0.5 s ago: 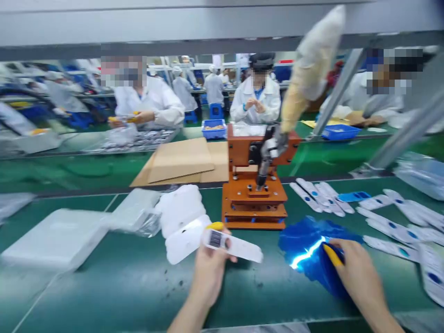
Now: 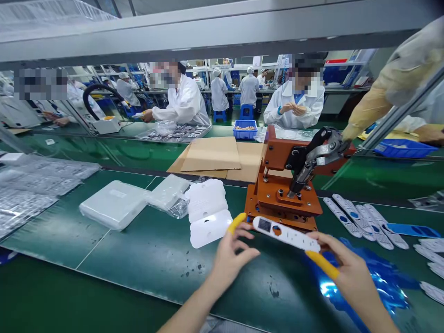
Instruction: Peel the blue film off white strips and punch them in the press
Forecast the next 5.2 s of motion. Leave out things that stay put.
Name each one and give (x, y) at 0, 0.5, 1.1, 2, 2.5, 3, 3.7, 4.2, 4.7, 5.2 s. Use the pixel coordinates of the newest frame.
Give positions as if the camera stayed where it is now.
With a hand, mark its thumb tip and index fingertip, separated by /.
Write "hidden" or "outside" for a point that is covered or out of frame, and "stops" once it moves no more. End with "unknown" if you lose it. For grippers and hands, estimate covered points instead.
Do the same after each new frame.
white plastic strip with display window: (286, 235) (280, 215) (281, 214) hidden hidden hidden hidden hidden hidden hidden
white oval faceplate with hole: (211, 235) (213, 234) (275, 241) (280, 214) (280, 212) (285, 215) (218, 168) (215, 153) stops
padded press lever: (392, 88) (392, 88) (392, 88) (392, 88) (392, 88) (407, 95) (394, 93) stops
white plastic strip with display window: hidden hidden hidden hidden hidden hidden (343, 217) (321, 238) (286, 271) (273, 267)
blue protective film strip: hidden hidden hidden hidden hidden hidden hidden hidden (287, 272) (275, 269)
left hand: (251, 250)/(243, 222) (203, 240)/(204, 237) (263, 223)/(257, 239) (252, 212)/(257, 209) (230, 203)/(233, 200) (268, 225)/(276, 221) (216, 174)/(212, 176) (227, 193)/(233, 192) (295, 283)/(290, 296) (275, 255)/(272, 292)
right hand: (310, 253)/(307, 237) (299, 219)/(299, 208) (297, 258)/(295, 237) (302, 219)/(301, 210) (381, 150)/(381, 130) (372, 75)/(356, 111) (347, 220)/(350, 222) unknown

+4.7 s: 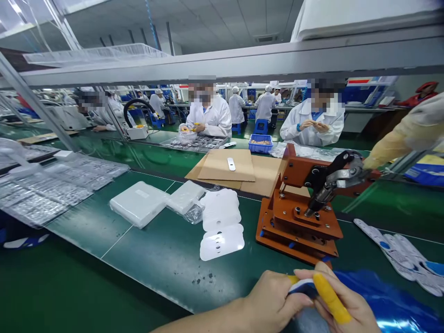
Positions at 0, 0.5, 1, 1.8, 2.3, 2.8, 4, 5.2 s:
white plastic strip with display window: (305, 289) (291, 282) (262, 251) (287, 268) (301, 233) (301, 231) hidden hidden
blue protective film strip: (307, 290) (294, 284) (293, 272) hidden hidden hidden hidden hidden
white oval faceplate with hole: (222, 250) (222, 250) (222, 250) (222, 250) (229, 247) (245, 254) (300, 228) (310, 230)
left hand: (316, 302)/(309, 318) (294, 269)/(290, 309) (248, 224)/(258, 231) (288, 275)/(279, 252) (215, 252)/(217, 245) (233, 234)/(233, 238) (271, 224)/(272, 212) (282, 236)/(292, 234)
right hand: (309, 285)/(298, 277) (307, 268)/(309, 273) (322, 292)/(319, 295) (314, 297)/(312, 275) (326, 242)/(323, 235) (320, 237)/(318, 228) (318, 239)/(317, 227) unknown

